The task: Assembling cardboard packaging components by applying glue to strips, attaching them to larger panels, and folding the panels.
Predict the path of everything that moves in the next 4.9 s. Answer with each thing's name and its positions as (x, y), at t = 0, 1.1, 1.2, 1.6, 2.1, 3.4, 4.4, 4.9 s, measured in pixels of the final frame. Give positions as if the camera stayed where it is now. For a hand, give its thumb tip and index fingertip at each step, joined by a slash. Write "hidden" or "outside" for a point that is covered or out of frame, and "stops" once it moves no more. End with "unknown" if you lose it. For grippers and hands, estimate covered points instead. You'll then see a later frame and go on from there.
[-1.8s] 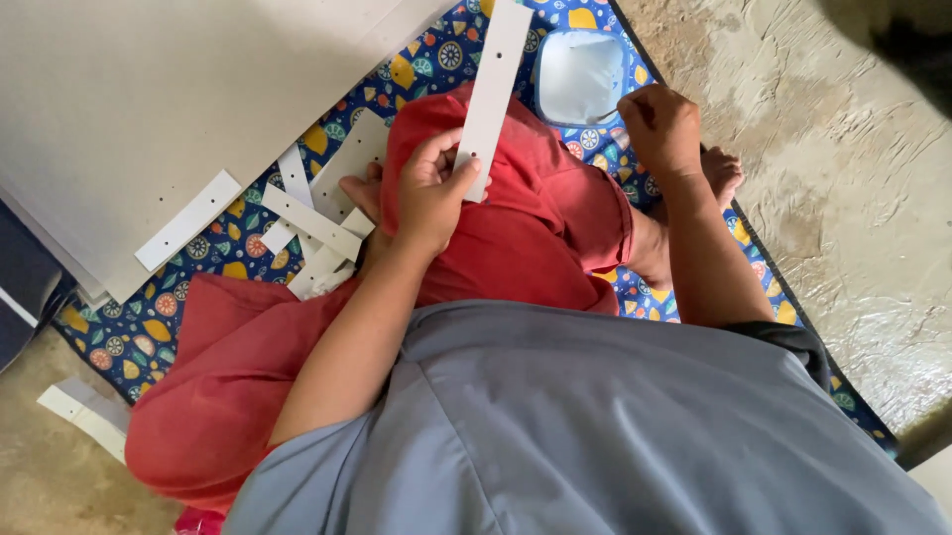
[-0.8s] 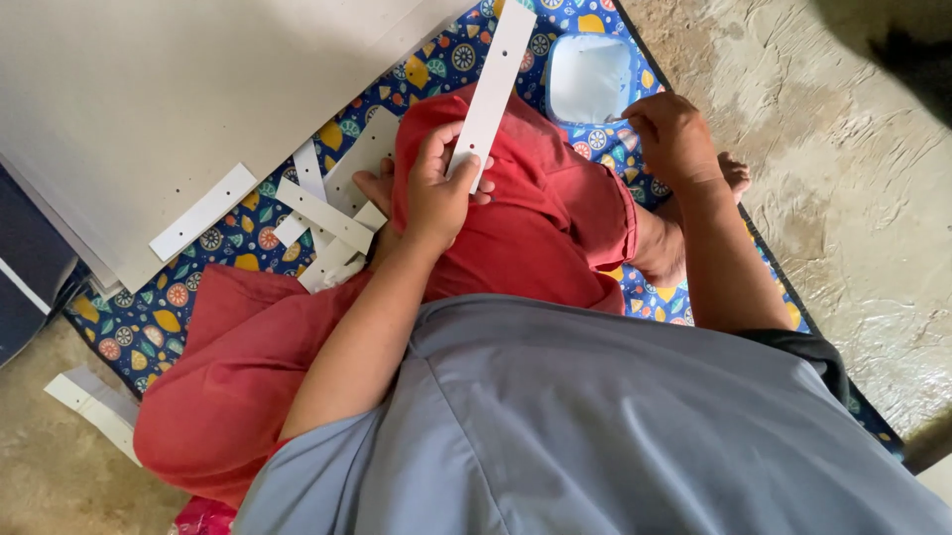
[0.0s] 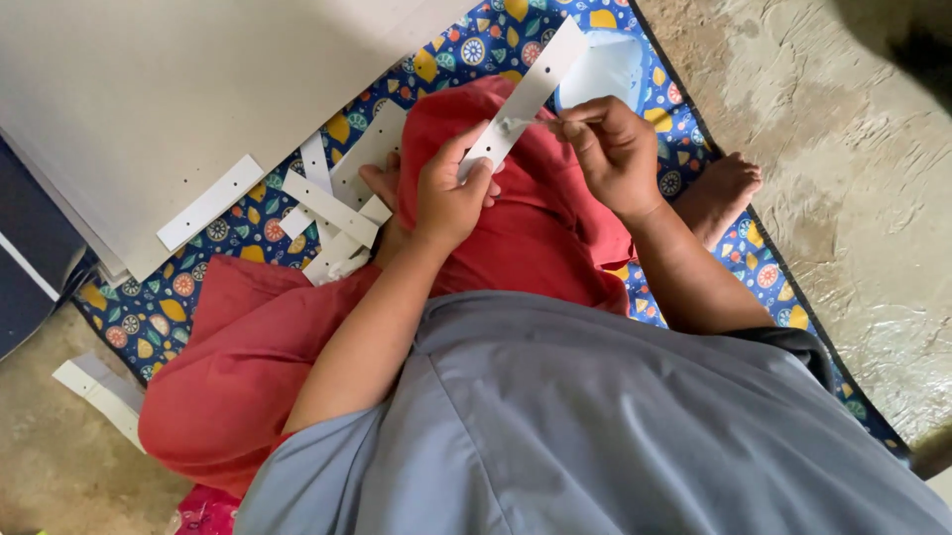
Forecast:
white cardboard strip with two holes: (522, 101) (523, 109) (524, 110) (523, 119) (520, 113) (517, 114) (537, 104) (564, 59)
small glue brush: (537, 122) (554, 110) (553, 123) (560, 108) (564, 115) (639, 69) hidden hidden
left hand: (482, 164)/(488, 125) (486, 173)/(488, 135) (484, 170)/(489, 136) (486, 173)/(489, 139) (483, 172)/(486, 137) (481, 175)/(482, 136) (485, 151)/(493, 123) (517, 114)/(532, 104)
right hand: (569, 123)/(564, 120) (583, 129)/(576, 116) (583, 130)/(569, 138) (590, 119)/(574, 123) (596, 130)/(579, 131) (681, 76)/(677, 70) (562, 100)/(563, 95) (572, 23)/(577, 13)

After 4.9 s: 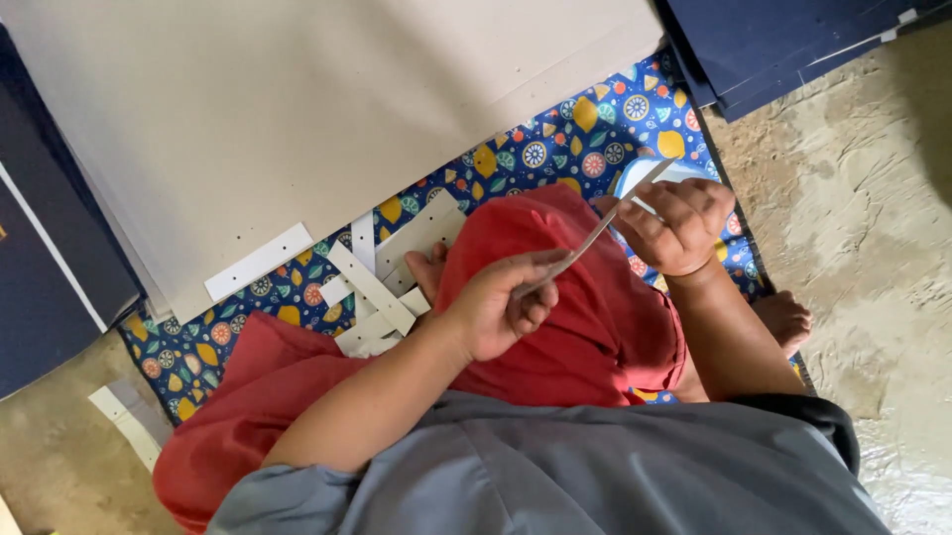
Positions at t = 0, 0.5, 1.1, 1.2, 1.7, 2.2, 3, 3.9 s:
white cardboard strip with two holes: (598, 230) (735, 118) (648, 128) (648, 132) (585, 69) (548, 97) (474, 118) (580, 100)
large navy and beige cardboard panel: (297, 104) (317, 94) (318, 121) (318, 123) (343, 149) (347, 157) stops
left hand: (543, 268)/(562, 253) (478, 165)/(460, 115) (453, 152)/(457, 138) (450, 161)/(451, 142) (467, 201)/(466, 187) (472, 205)/(472, 190) (473, 201)/(473, 198) (463, 194)/(472, 182)
right hand: (610, 206)/(616, 202) (659, 140)/(674, 144) (597, 168)/(610, 161) (595, 170)/(610, 161) (567, 85)/(557, 105) (529, 102)/(533, 127) (463, 125)/(469, 139) (576, 114)/(564, 125)

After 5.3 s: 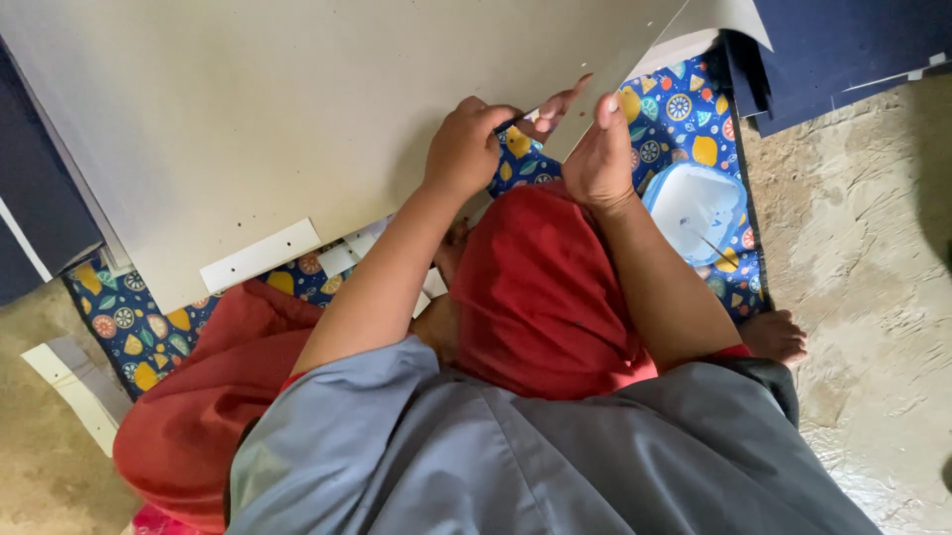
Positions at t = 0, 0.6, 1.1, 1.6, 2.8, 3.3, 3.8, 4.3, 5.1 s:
white cardboard strip with two holes: (613, 79) (498, 134) (491, 152) (484, 153) (492, 151) (495, 149) (495, 151) (492, 154) (509, 123)
large navy and beige cardboard panel: (327, 97) (336, 123) (349, 143) (350, 140) (350, 140) (350, 140) (350, 140) (350, 140) (324, 128)
left hand: (485, 138)/(513, 117) (433, 182)/(430, 180) (428, 191)/(422, 165) (430, 180)/(441, 147) (438, 182)/(445, 165) (436, 179)/(443, 162) (438, 180)/(445, 163) (440, 182)/(449, 163) (458, 159)/(468, 139)
right hand: (615, 99)/(569, 88) (529, 157)/(530, 118) (527, 163)/(520, 129) (520, 163)/(512, 129) (530, 164)/(525, 114) (550, 154)/(544, 116) (550, 159)/(543, 112) (533, 163)/(519, 144) (544, 117)/(534, 112)

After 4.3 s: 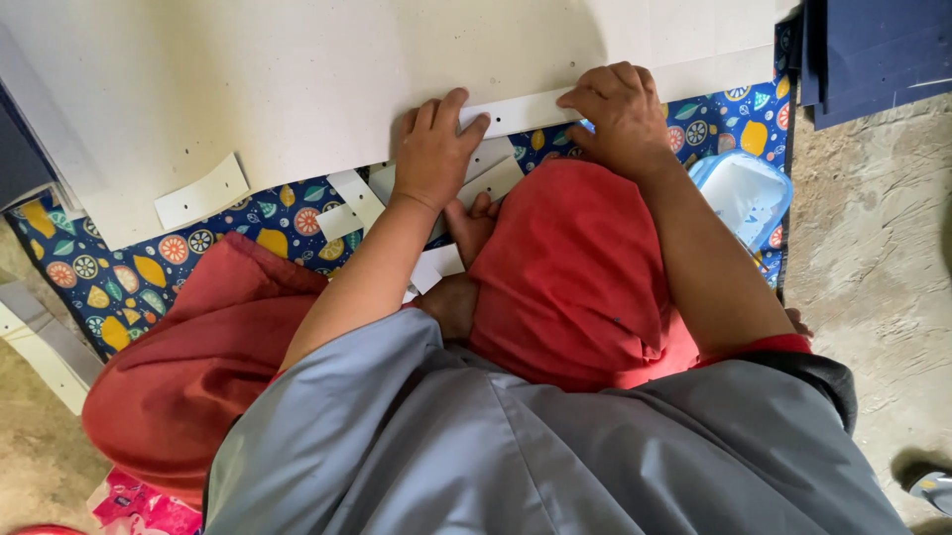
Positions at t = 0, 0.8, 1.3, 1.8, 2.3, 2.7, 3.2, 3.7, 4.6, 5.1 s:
white cardboard strip with two holes: (533, 111) (557, 76) (559, 68) (565, 68) (548, 66) (558, 64) (570, 50) (575, 48) stops
large navy and beige cardboard panel: (372, 74) (358, 66) (357, 37) (357, 37) (357, 37) (357, 37) (357, 37) (357, 37) (357, 37) outside
left hand: (469, 138)/(482, 118) (491, 113)/(506, 90) (496, 107)/(504, 80) (491, 109)/(505, 80) (491, 106)/(514, 70) (494, 114)/(514, 69) (500, 100)/(507, 69) (503, 107)/(516, 59) (498, 103)/(520, 59) (496, 92)/(522, 53)
right hand: (577, 128)/(566, 104) (599, 75)/(590, 67) (600, 79)/(590, 60) (640, 77)/(617, 45) (609, 66)/(594, 27) (607, 107)/(601, 37) (546, 100)/(537, 64) (641, 74)/(629, 21) (654, 87)/(611, 43) outside

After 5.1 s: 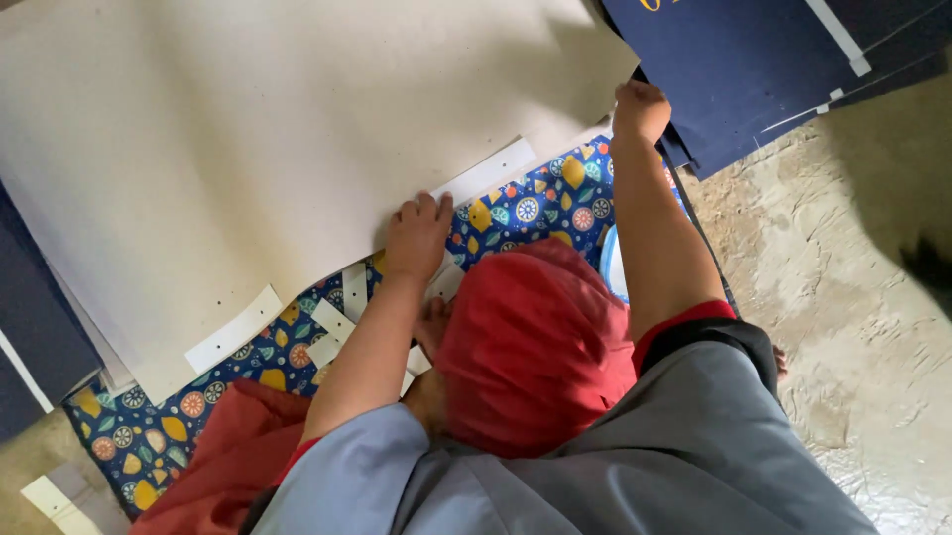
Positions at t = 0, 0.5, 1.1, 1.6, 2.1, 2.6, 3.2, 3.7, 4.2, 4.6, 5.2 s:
white cardboard strip with two holes: (479, 177) (488, 188) hidden hidden hidden hidden hidden hidden outside outside outside
large navy and beige cardboard panel: (297, 149) (253, 144) (270, 110) (224, 493) outside outside outside outside outside outside outside
left hand: (433, 224)/(443, 194) (471, 190)/(461, 136) (521, 202)/(491, 127) (535, 257)/(584, 221) (330, 418)/(372, 425) (215, 485)/(208, 466) outside outside outside outside outside
right hand: (626, 90)/(627, 86) (498, 172)/(502, 170) (534, 136)/(552, 96) (618, 310)/(671, 243) (490, 487)/(473, 442) (379, 510)/(335, 488) (360, 491)/(321, 483) (325, 530)/(289, 504) outside/(265, 534) outside/(283, 531) outside

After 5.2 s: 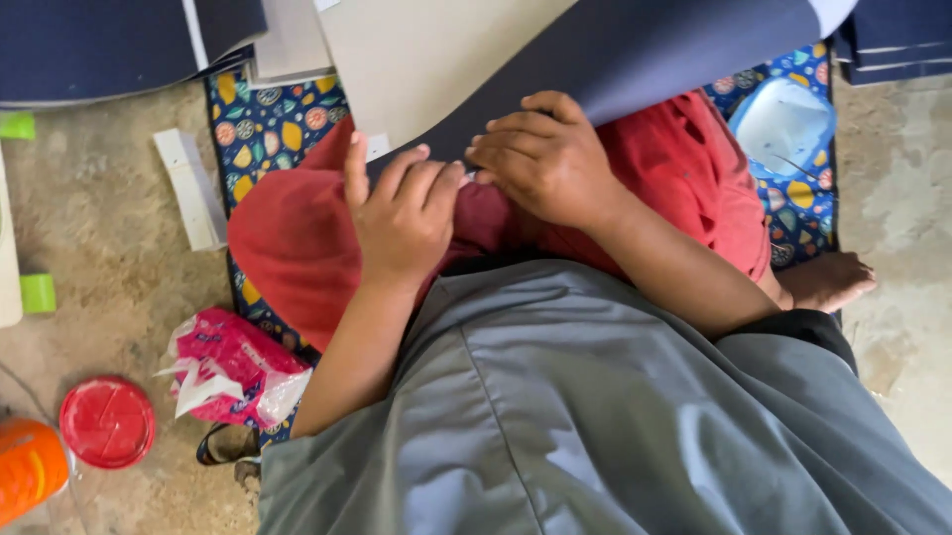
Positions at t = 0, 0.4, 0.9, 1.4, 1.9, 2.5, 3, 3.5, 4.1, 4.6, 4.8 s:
white cardboard strip with two holes: (378, 147) (363, 134) (325, 128) (323, 134) (321, 139) hidden hidden hidden hidden hidden hidden
large navy and beige cardboard panel: (535, 52) (537, 60) (522, 70) (511, 75) (513, 80) (502, 87) (505, 82) (501, 84) (504, 77) (496, 80) (495, 80)
left hand: (457, 166)/(454, 161) (434, 161)/(432, 164) (378, 157)/(384, 167) (425, 161)/(418, 127) (491, 142)/(482, 140) (480, 144)/(475, 145) (545, 142)/(541, 143) (531, 136)/(533, 142) (524, 142)/(525, 146) (528, 150)/(520, 156) (566, 161)/(555, 145)
right hand: (473, 170)/(477, 151) (510, 163)/(513, 131) (560, 149)/(567, 106) (550, 134)/(556, 120) (563, 140)/(573, 121) (599, 156)/(615, 127) (584, 155)/(601, 131) (686, 160)/(715, 123) (694, 146)/(706, 138) (659, 139)/(675, 144) (654, 141)/(666, 144)

